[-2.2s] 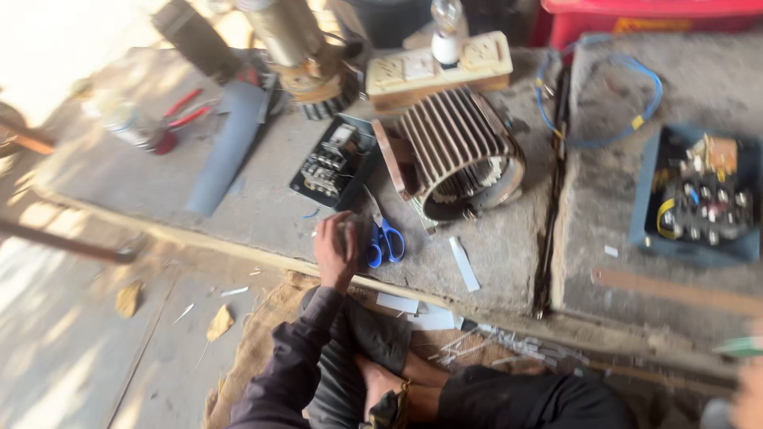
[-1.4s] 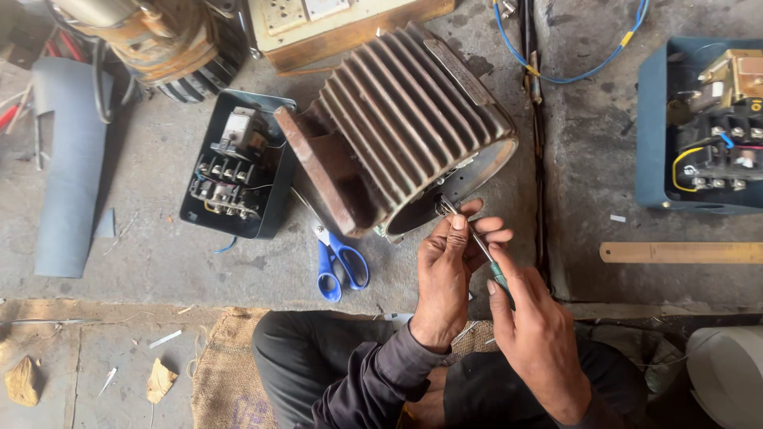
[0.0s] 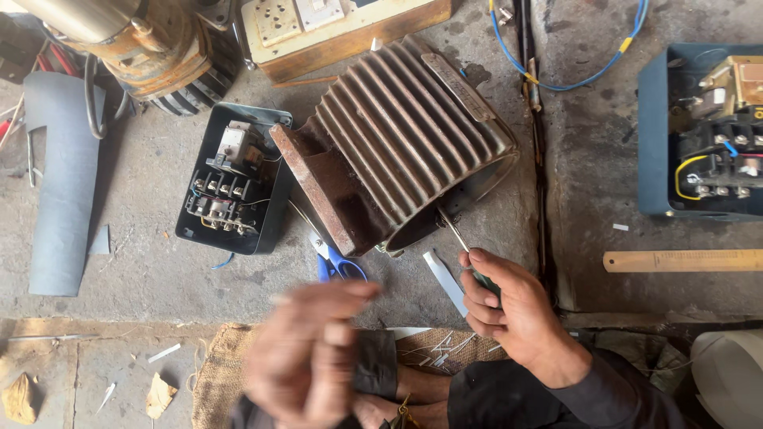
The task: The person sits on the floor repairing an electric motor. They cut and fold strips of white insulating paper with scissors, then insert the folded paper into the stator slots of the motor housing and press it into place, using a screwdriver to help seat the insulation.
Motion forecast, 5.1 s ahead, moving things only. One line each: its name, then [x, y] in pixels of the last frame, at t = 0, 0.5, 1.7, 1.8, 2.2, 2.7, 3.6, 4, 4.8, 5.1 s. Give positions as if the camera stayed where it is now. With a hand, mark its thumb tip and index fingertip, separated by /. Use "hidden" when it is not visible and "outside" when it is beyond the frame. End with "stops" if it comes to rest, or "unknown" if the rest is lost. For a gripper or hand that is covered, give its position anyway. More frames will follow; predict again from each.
green-handled screwdriver: [469, 254] [469, 256] [481, 297] [478, 282] [471, 253] [470, 252] [471, 234] [464, 241] [469, 237] [470, 249]
left hand: [337, 312]/[357, 294] [349, 301]/[358, 279] [459, 270]/[482, 270] [456, 254]/[479, 254] [449, 227]/[470, 214] [445, 227]/[467, 221] [463, 142]/[450, 60] [456, 145]/[454, 78] [455, 144]/[458, 82] [458, 145]/[458, 85]
right hand: [479, 256]/[465, 271] [475, 241]/[457, 258] [480, 322]/[480, 293] [486, 320]/[499, 297] [475, 286]/[490, 258] [474, 285]/[486, 260] [460, 248]/[468, 250] [462, 246]/[470, 246] [460, 245]/[466, 243] [463, 258]/[477, 246]

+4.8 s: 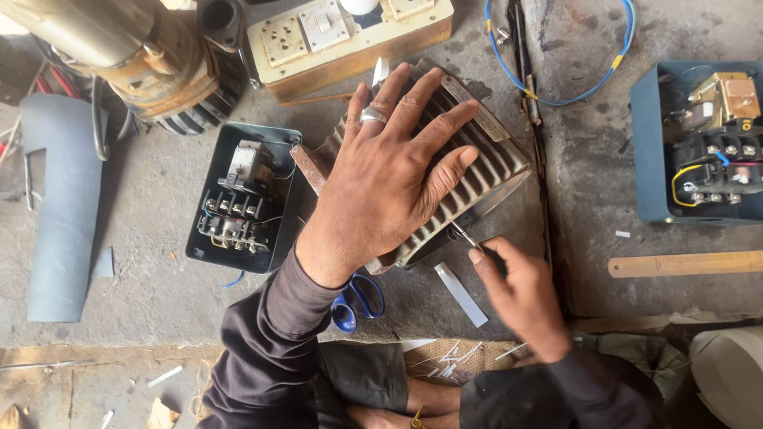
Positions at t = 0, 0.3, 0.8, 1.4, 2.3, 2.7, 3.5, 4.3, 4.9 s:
green-handled screwdriver: [477, 248] [478, 260] [485, 260] [478, 257] [471, 248] [464, 249] [474, 265] [464, 275] [471, 262]
right hand: [469, 256]/[473, 254] [473, 268]/[485, 256] [492, 270]/[492, 254] [483, 266]/[481, 252] [477, 245]/[462, 268] [461, 254]/[471, 249] [485, 262]/[460, 265] [457, 272]/[470, 261] [460, 265]/[465, 246]

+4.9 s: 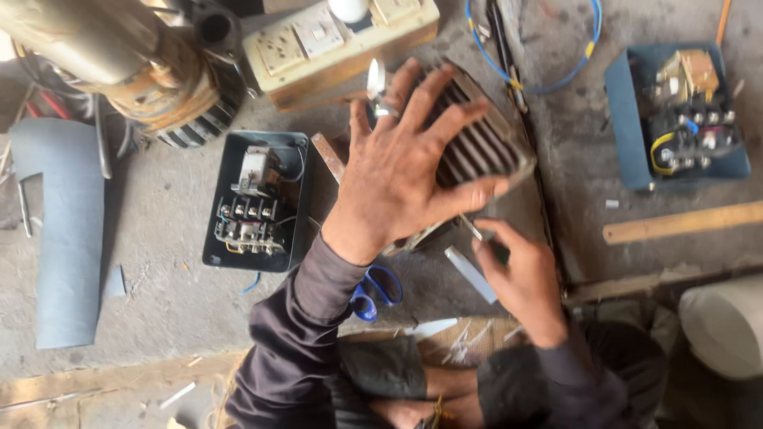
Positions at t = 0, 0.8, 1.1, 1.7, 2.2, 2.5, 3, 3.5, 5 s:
green-handled screwdriver: [482, 237] [478, 236] [486, 235] [485, 240] [485, 240] [500, 267] [600, 165] stops
white insulating paper strip: [470, 274] [470, 274] [470, 274] [470, 274] [470, 274] [470, 274] [470, 274] [473, 294] [504, 366]
left hand: [506, 196]/[480, 108] [507, 177]/[479, 100] [505, 178]/[477, 100] [503, 180]/[476, 101] [507, 173]/[479, 95] [497, 171]/[469, 96] [477, 161]/[446, 90] [423, 337]/[421, 322] [501, 369]/[504, 352]
right hand: [466, 247]/[469, 228] [475, 236]/[491, 230] [477, 241]/[494, 224] [484, 256]/[495, 238] [481, 248]/[495, 235] [502, 283]/[516, 268] [557, 245]/[591, 209] [500, 312]/[501, 304] [515, 386]/[516, 362]

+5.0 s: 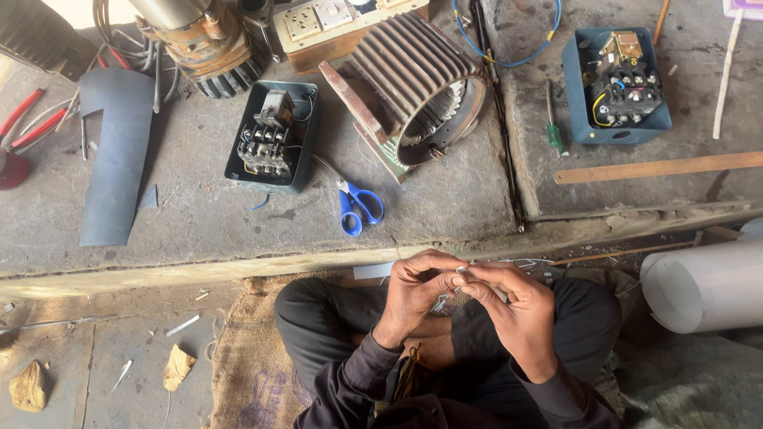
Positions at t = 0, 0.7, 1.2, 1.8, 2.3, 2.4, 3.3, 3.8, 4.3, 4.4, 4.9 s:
white insulating paper strip: [461, 273] [442, 163] hidden hidden hidden hidden [457, 200] [454, 230] [462, 248] [461, 244] [443, 225]
left hand: [460, 278]/[463, 265] [401, 181]/[403, 171] [313, 35]/[338, 40] [335, 58]/[360, 62] [339, 63]/[366, 66] [339, 63]/[366, 65] [282, 62]/[304, 56] [433, 223]/[435, 204] [442, 231]/[443, 226] [442, 230]/[441, 226] [443, 236]/[445, 227]
right hand: [467, 284]/[469, 265] [449, 168]/[451, 158] [443, 155]/[446, 145] [440, 160]/[450, 154] [441, 164]/[450, 149] [444, 168]/[450, 151] [462, 194]/[461, 190] [465, 228]/[467, 219] [459, 235]/[454, 224] [459, 233]/[452, 224] [444, 225]/[446, 215]

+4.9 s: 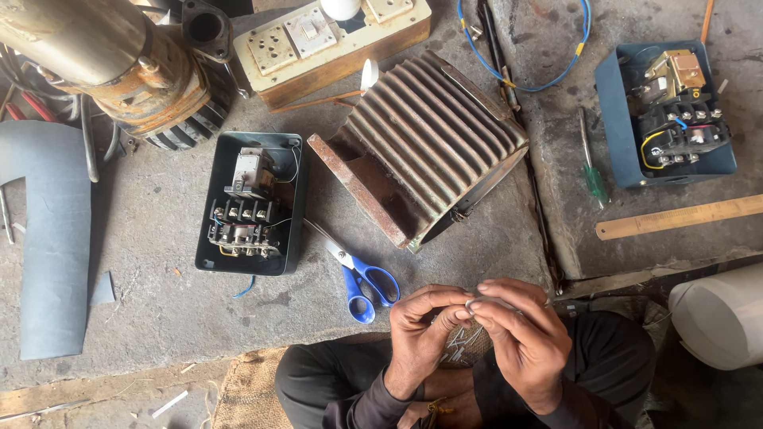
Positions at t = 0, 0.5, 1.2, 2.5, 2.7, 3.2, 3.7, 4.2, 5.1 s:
white insulating paper strip: [471, 306] [479, 308] [459, 207] hidden hidden hidden [483, 225] stops
left hand: [469, 312]/[470, 300] [463, 307]/[466, 298] [394, 277]/[399, 261] [339, 259]/[346, 241] stops
right hand: [474, 310]/[477, 300] [477, 313]/[485, 292] [465, 214]/[469, 207] [459, 210]/[473, 184] [464, 212]/[473, 183] [470, 209]/[478, 197] [462, 212]/[480, 204] [463, 210]/[482, 203] [472, 209]/[480, 207]

